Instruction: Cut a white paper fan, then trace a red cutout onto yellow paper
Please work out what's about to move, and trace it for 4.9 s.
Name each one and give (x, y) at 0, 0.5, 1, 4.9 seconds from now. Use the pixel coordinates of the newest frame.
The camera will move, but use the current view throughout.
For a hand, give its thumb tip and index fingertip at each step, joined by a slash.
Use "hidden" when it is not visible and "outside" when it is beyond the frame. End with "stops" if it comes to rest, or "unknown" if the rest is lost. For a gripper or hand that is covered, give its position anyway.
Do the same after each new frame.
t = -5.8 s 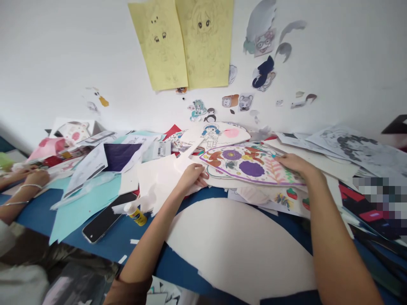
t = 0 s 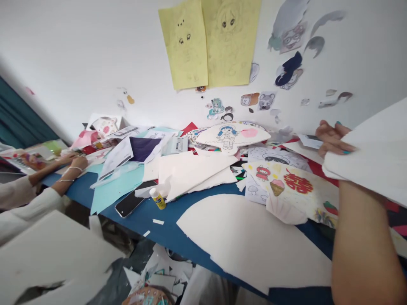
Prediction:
right hand: (337, 126)/(319, 126) (336, 119)/(336, 122) (333, 126)/(315, 133) (352, 151)/(352, 142)

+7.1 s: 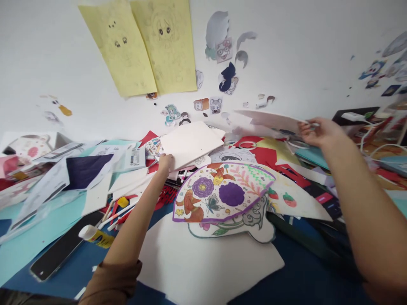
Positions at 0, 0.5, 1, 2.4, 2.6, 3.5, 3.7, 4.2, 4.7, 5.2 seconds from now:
purple-edged fan with goldfish and purple flowers: (221, 192) (221, 192) (221, 192) (221, 192) (220, 192) (186, 147) (185, 176) (287, 93) (309, 136) hidden
fan with teal symbol and yellow butterfly: (270, 123) (233, 167) (215, 130) (225, 141) (242, 128) (231, 122) (212, 131) (300, 94) (255, 128) (187, 214)
fan with round dark emblem and pink peony: (235, 222) (235, 222) (235, 222) (235, 222) (235, 222) (235, 222) (235, 222) (219, 205) (170, 158) (201, 170)
fan with red symbol, rabbit and strawberries: (289, 197) (289, 197) (289, 197) (289, 197) (289, 197) (289, 197) (289, 197) (289, 197) (289, 197) (265, 192)
angular white foam board pieces: (192, 141) (176, 157) stops
left hand: (171, 150)/(169, 151) (189, 151)/(194, 155) (188, 156)/(183, 168) (164, 150)/(180, 155) (185, 172)/(183, 180) (158, 154)/(158, 156) (169, 154)/(169, 153) (201, 199)/(189, 196) (147, 155)/(148, 158) (173, 156)/(176, 152)
right hand: (311, 115)/(300, 119) (256, 140)/(251, 145) (273, 143)/(252, 151) (265, 150)/(267, 147) (277, 148)/(273, 147) (267, 150)/(267, 147) (251, 152)/(257, 150) (304, 151)/(304, 139) (279, 149)/(290, 139) (228, 166)/(230, 158)

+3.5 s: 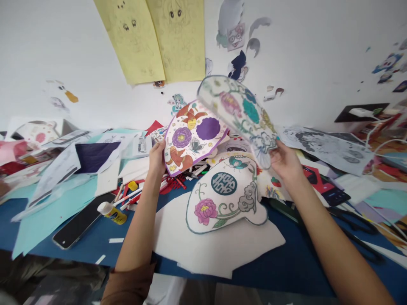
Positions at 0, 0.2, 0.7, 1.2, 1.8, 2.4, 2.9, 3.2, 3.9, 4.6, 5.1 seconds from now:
purple-edged fan with goldfish and purple flowers: (195, 136) (193, 164) (299, 84) (318, 128) hidden hidden hidden hidden hidden hidden hidden
fan with teal symbol and yellow butterfly: (240, 112) (223, 120) (314, 85) (265, 119) (196, 198) (247, 108) (251, 107) hidden hidden hidden hidden
fan with round dark emblem and pink peony: (224, 191) (224, 191) (225, 192) (180, 145) (207, 159) (278, 109) (289, 109) (264, 125) (193, 170) hidden hidden
fan with red symbol, rabbit and strawberries: (272, 182) (272, 182) (272, 182) (272, 182) (263, 178) (252, 173) (241, 169) (212, 133) (220, 141) (227, 143) (230, 138)
left hand: (169, 140)/(167, 144) (179, 141)/(179, 141) (210, 184)/(198, 182) (159, 141)/(159, 145) (183, 144)/(185, 140) (215, 162)/(207, 167) (187, 151)/(183, 155) (151, 140)/(150, 146) (178, 150)/(175, 152) (183, 151)/(181, 136) (189, 148)/(182, 129)
right hand: (274, 141)/(275, 137) (260, 142)/(266, 140) (312, 143)/(313, 130) (288, 140)/(300, 130) (238, 154)/(240, 147) (300, 139)/(299, 129) (311, 139)/(309, 129) unknown

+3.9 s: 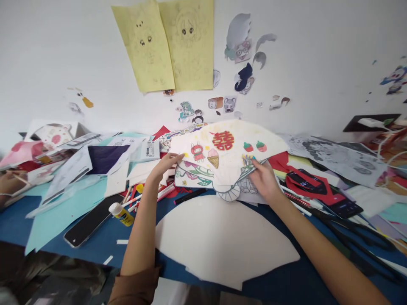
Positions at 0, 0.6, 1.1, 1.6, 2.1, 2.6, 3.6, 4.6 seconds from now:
fan with red symbol, rabbit and strawberries: (228, 148) (235, 150) (239, 146) (299, 132) (271, 157) (247, 180) (242, 173) (242, 173)
angular white foam board pieces: hidden hidden hidden (197, 150) (184, 118) (163, 113) (197, 142) (213, 120)
white fan with blue-haired girl drawing: hidden hidden hidden hidden (199, 153) (199, 153) hidden (196, 139)
left hand: (185, 155)/(182, 157) (191, 156)/(189, 142) (197, 154)/(190, 136) (197, 171)/(198, 157) (164, 145)/(165, 140) (162, 140)/(157, 147) (186, 158)/(192, 148) unknown
right hand: (250, 160)/(254, 151) (277, 150)/(285, 141) (248, 163)/(260, 147) (313, 154)/(310, 150) unknown

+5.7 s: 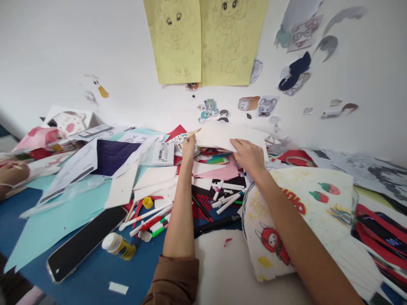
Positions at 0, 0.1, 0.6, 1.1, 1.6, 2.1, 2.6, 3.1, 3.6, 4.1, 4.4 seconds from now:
angular white foam board pieces: (229, 136) (230, 133) (256, 110) (260, 110) (262, 110) (260, 111) (260, 112) (262, 112) (267, 111) (266, 112) (276, 107)
white fan with blue-haired girl drawing: hidden hidden (248, 105) (254, 106) (255, 106) (251, 107) (249, 109) (249, 110) (252, 109) (250, 110) (257, 107)
fan with dense colorful patterns: (181, 142) (181, 142) (181, 142) (209, 144) (211, 143) (206, 143) (207, 139) (202, 131) (206, 128) (211, 124) (214, 122)
scissors with yellow and red handles: hidden hidden (209, 145) (209, 145) (200, 141) (202, 141) (218, 128) (230, 132) (238, 125) (240, 128) (242, 130)
left hand: (192, 132)/(196, 134) (192, 126)/(201, 127) (195, 152)/(193, 150) (200, 152)/(194, 147) (196, 150)/(189, 151) (198, 149)/(191, 149) (206, 143)/(203, 138) (212, 142)/(219, 135) (221, 138)/(228, 135) unknown
right hand: (236, 150)/(230, 140) (233, 147)/(232, 136) (260, 131)/(265, 118) (262, 132)/(268, 118) (263, 132)/(269, 117) (263, 132)/(267, 118) (261, 133)/(266, 118) (262, 132)/(269, 119) (265, 131)/(273, 118) (264, 131)/(272, 119) (271, 130)/(280, 117)

